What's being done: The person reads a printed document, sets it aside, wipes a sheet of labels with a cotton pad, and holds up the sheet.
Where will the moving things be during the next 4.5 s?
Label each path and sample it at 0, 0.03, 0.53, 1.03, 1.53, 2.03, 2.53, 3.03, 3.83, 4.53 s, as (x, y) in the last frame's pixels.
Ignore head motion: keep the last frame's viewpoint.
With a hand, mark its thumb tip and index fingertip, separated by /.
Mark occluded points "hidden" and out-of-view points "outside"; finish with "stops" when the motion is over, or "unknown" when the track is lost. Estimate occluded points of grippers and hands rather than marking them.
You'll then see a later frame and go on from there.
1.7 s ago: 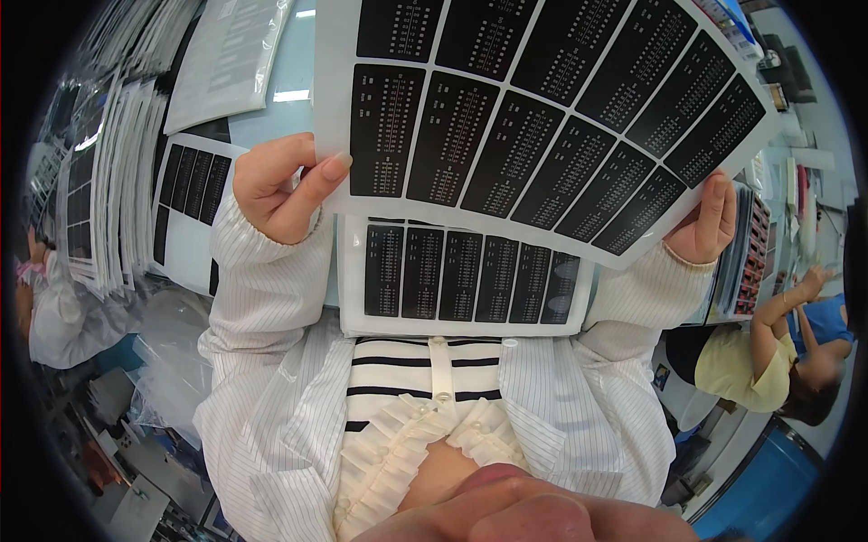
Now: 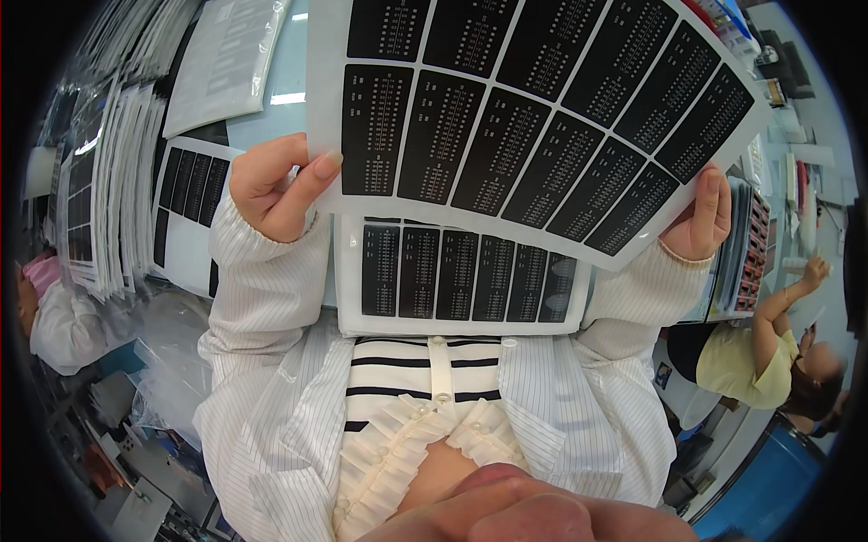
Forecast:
white sheet of black printed labels: (556, 106) (555, 106) (551, 104) (552, 104) (552, 103) (547, 103) (539, 99) (536, 98) (533, 97) (508, 122)
left hand: (327, 161)/(336, 157) (327, 162)/(336, 158) (328, 161)/(334, 161) (326, 162)/(333, 158) (327, 160)/(333, 158) (323, 157)/(333, 154) (313, 156)/(325, 147) (307, 152)/(318, 138) (296, 152)/(310, 144) (314, 141)/(322, 152)
right hand: (715, 183)/(705, 162) (716, 183)/(704, 162) (715, 182)/(701, 158) (715, 182)/(700, 157) (715, 183)/(700, 159) (710, 181)/(698, 160) (704, 181)/(698, 160) (704, 182)/(698, 158) (701, 179)/(694, 156) (650, 149)/(641, 138)

